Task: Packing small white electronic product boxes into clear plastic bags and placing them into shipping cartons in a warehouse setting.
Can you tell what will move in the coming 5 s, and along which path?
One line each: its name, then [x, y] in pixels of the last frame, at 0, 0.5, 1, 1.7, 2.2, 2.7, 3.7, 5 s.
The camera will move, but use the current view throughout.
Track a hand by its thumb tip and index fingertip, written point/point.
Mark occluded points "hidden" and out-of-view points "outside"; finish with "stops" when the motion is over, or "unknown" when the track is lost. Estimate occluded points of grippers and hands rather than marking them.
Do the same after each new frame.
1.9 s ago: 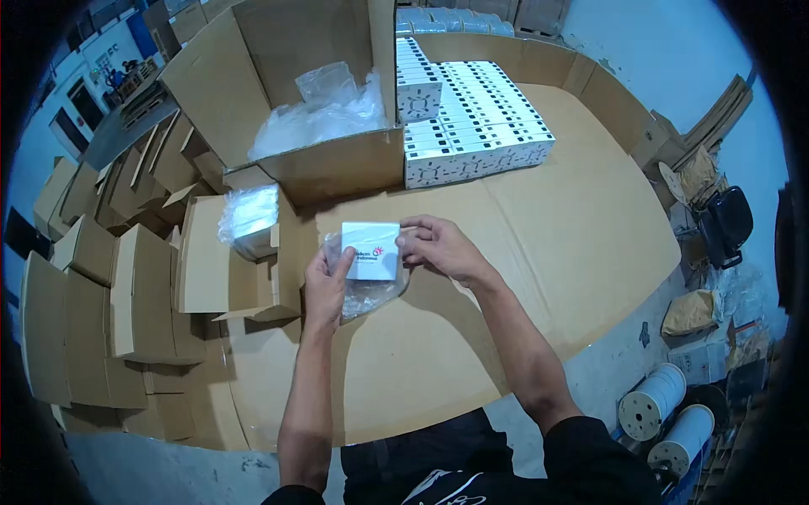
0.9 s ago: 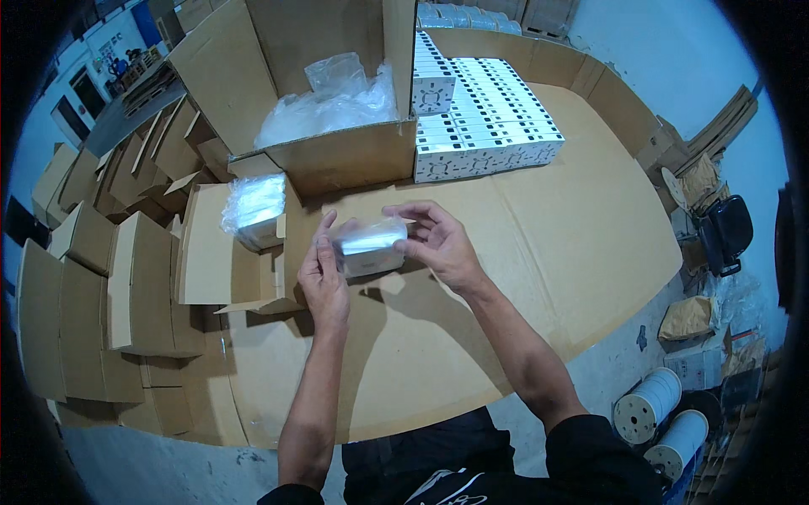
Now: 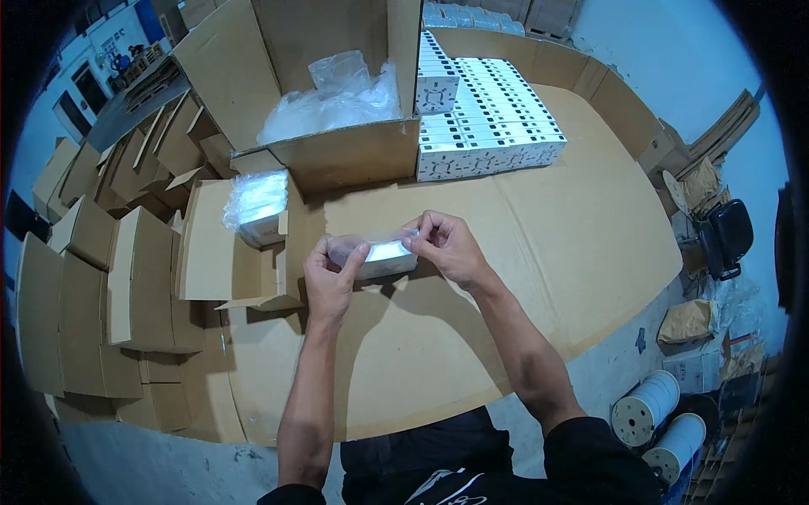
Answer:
small white product box: [384, 258] [386, 257] [398, 250] [380, 245] [242, 228] [256, 242] [261, 237] [261, 237]
clear plastic bag: [378, 252] [380, 252] [392, 249] [378, 245] [237, 227] [253, 241] [259, 234] [259, 234]
left hand: [366, 250]/[360, 249] [360, 238]/[355, 240] [389, 259]/[386, 242] [384, 279]/[350, 242] [372, 344]/[363, 325] [374, 344]/[364, 326] [372, 345]/[364, 324] [367, 260]/[362, 244]
right hand: [404, 239]/[418, 244] [410, 247]/[399, 232] [406, 248]/[398, 230] [417, 233]/[407, 222] [286, 213]/[277, 199] [295, 218]/[285, 204] [292, 242]/[279, 202] [455, 99]/[456, 76]

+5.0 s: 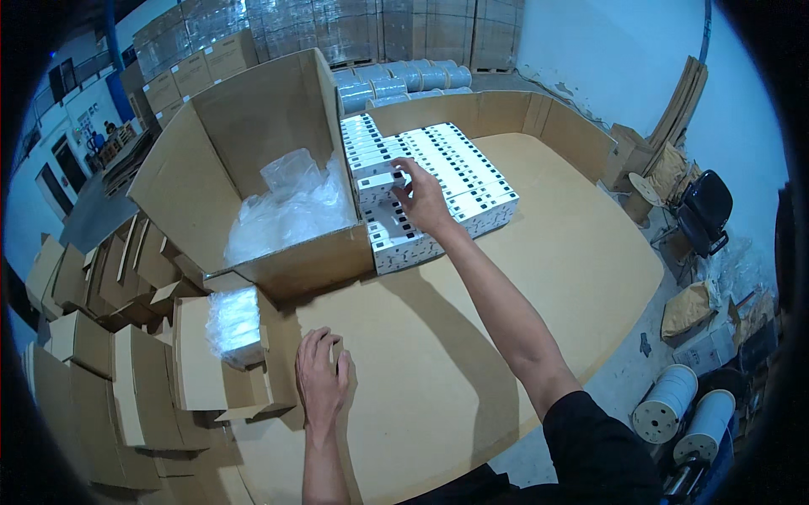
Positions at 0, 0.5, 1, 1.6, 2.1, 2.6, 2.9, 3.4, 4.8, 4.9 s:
small white product box: [382, 188] [397, 252] [344, 317] [346, 324] [345, 328] stops
clear plastic bag: [292, 174] [292, 174] [292, 174] [292, 174] [292, 174] [292, 174] [297, 179] [248, 118] [378, 373] [378, 376]
left hand: [344, 356]/[336, 342] [328, 327]/[319, 310] [329, 329]/[326, 318] [336, 345]/[315, 317] [335, 342]/[308, 314] [267, 162]/[262, 160] [281, 184]/[267, 185] [233, 128]/[228, 127] [358, 380]/[338, 370] [356, 380]/[336, 368]
right hand: [399, 186]/[396, 162] [421, 254]/[418, 233] [373, 330]/[366, 315] [375, 328]/[378, 309] [383, 332]/[377, 301] [392, 334]/[383, 305] [390, 330]/[383, 300] [389, 325]/[381, 299] [401, 357]/[405, 359] [402, 359]/[405, 361]

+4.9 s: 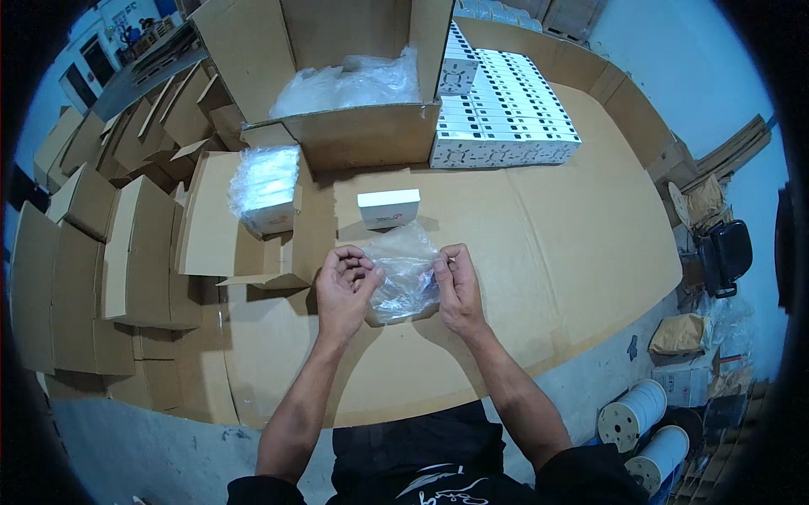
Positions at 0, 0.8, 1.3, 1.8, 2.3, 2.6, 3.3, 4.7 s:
clear plastic bag: [402, 274] [405, 293] [408, 303] [401, 308] [403, 284] [394, 289] [389, 291] [385, 276]
left hand: [382, 272]/[363, 254] [375, 270]/[377, 251] [384, 283]/[386, 263] [366, 270]/[363, 268] [398, 299]/[385, 268] [396, 299]/[385, 268] [398, 295]/[382, 267] [402, 299]/[380, 264]
right hand: [437, 258]/[439, 262] [435, 254]/[425, 264] [432, 256]/[424, 268] [424, 267]/[420, 272] [454, 227]/[446, 236] [409, 270]/[406, 253] [400, 271]/[399, 259] [388, 270]/[392, 263]

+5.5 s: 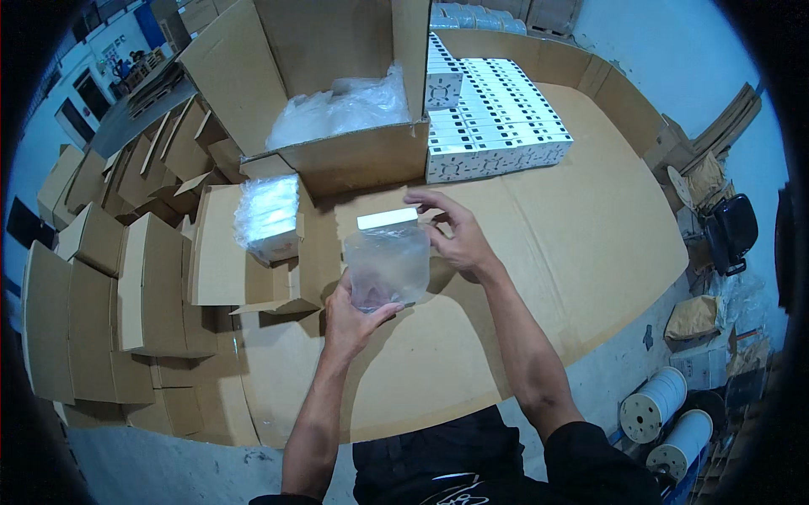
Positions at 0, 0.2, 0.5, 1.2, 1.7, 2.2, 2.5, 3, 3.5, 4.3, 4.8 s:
small white product box: [387, 225] [387, 222] [414, 187] [395, 230] [394, 248] [385, 247] [391, 259] [393, 273] [384, 274] [388, 246] [389, 252]
clear plastic bag: [387, 266] [386, 267] [389, 270] [384, 273] [390, 283] [384, 275] [390, 273] [393, 277] [384, 269] [383, 244] [386, 249]
left hand: [400, 306]/[373, 272] [399, 305]/[370, 271] [399, 311]/[371, 272] [394, 306]/[365, 271] [380, 261]/[379, 254] [367, 245]/[368, 241] [358, 239]/[366, 231] [356, 242]/[369, 242] [336, 246]/[355, 245] [380, 247]/[370, 232] [377, 246]/[373, 235]
right hand: [419, 223]/[410, 193] [410, 230]/[405, 198] [441, 201]/[451, 187] [426, 220]/[423, 205] [417, 229]/[416, 219] [404, 244]/[400, 238] [407, 229]/[396, 227] [405, 228]/[391, 229] [402, 233]/[392, 212] [408, 247]/[399, 223] [409, 243]/[400, 235]

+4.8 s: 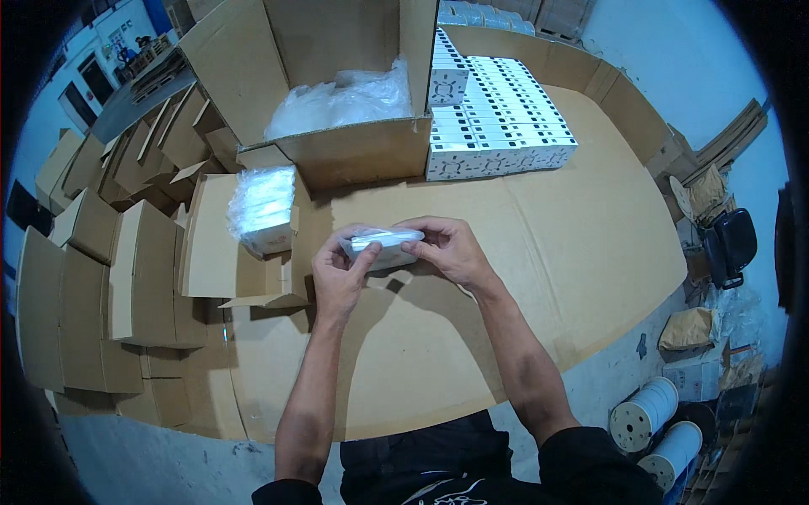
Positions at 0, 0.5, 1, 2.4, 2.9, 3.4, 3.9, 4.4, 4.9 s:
small white product box: [384, 249] [387, 252] [390, 250] [392, 249] [351, 196] [278, 207] [270, 230] [268, 246] [265, 248]
clear plastic bag: [382, 246] [384, 246] [384, 245] [390, 249] [344, 196] [271, 205] [264, 229] [263, 243] [261, 244]
left hand: [373, 242]/[369, 231] [366, 237]/[354, 249] [363, 232]/[354, 244] [385, 265]/[372, 236] [388, 342]/[372, 310] [391, 343]/[376, 312] [393, 346]/[377, 313] [392, 346]/[377, 314] [378, 343]/[370, 314]
right hand: [406, 241]/[396, 232] [409, 232]/[422, 238] [410, 247]/[400, 231] [418, 243]/[410, 224] [394, 197]/[389, 182] [318, 205]/[313, 190] [302, 222]/[294, 206] [295, 235]/[289, 222] [305, 237]/[294, 205]

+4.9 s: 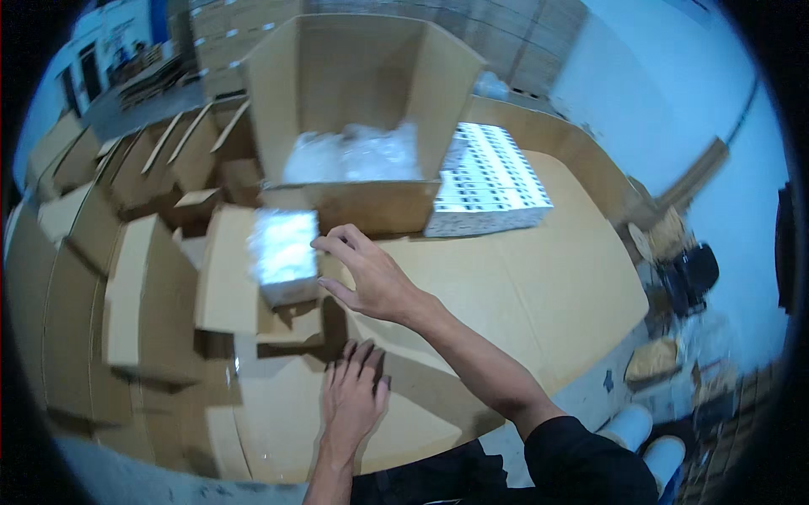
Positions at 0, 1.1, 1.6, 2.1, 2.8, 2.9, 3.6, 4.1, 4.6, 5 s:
small white product box: [455, 151] [446, 162] [471, 191] [396, 274] [395, 270] [393, 271] [402, 270] stops
clear plastic bag: hidden hidden hidden hidden hidden hidden hidden hidden [380, 100] [408, 232]
left hand: [386, 381]/[380, 354] [378, 303]/[374, 283] [375, 275]/[367, 257] [359, 267]/[364, 263] [375, 285]/[366, 262] [374, 286]/[366, 262] [383, 210]/[380, 204] [373, 168]/[375, 154] [363, 102]/[360, 103] [374, 241]/[375, 235]
right hand: [330, 280]/[323, 249] [454, 171]/[460, 150] [472, 200]/[479, 186] [412, 285]/[411, 264] [412, 284]/[419, 257] [413, 284]/[418, 257] [432, 287]/[430, 256] [425, 287]/[424, 258] [424, 286]/[421, 259] [443, 263]/[436, 245]

